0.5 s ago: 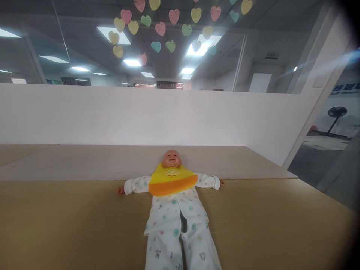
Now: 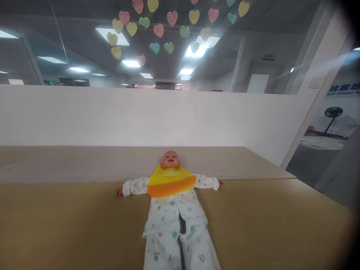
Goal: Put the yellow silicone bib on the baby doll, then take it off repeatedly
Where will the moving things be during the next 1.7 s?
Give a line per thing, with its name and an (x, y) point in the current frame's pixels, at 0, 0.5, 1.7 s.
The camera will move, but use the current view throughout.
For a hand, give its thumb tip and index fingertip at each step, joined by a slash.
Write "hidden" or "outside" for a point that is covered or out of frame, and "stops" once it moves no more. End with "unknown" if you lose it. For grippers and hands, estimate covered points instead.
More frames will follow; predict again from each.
baby doll in white pajamas: (174, 208) (174, 208) (175, 223)
yellow silicone bib: (171, 181) (171, 181) (171, 191)

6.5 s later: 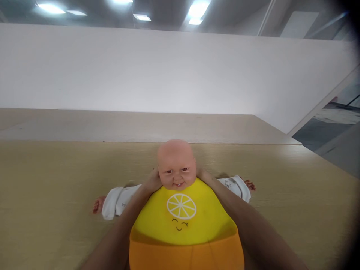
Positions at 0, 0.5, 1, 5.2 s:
baby doll in white pajamas: (178, 171) (179, 168) (180, 165) (181, 223)
yellow silicone bib: (183, 227) (184, 226) (184, 225) (307, 202)

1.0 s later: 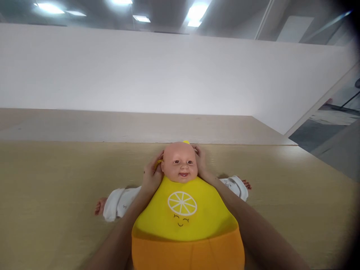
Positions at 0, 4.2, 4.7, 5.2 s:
baby doll in white pajamas: (180, 165) (181, 224) (180, 203) (176, 171)
yellow silicone bib: (184, 224) (288, 195) stops
left hand: (162, 164)/(165, 153) (151, 210)/(149, 204) unknown

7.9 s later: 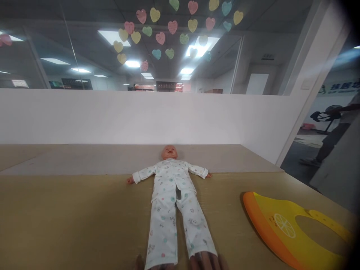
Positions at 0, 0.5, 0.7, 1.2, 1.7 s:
baby doll in white pajamas: (173, 187) (173, 187) (173, 187) (174, 192) (174, 195)

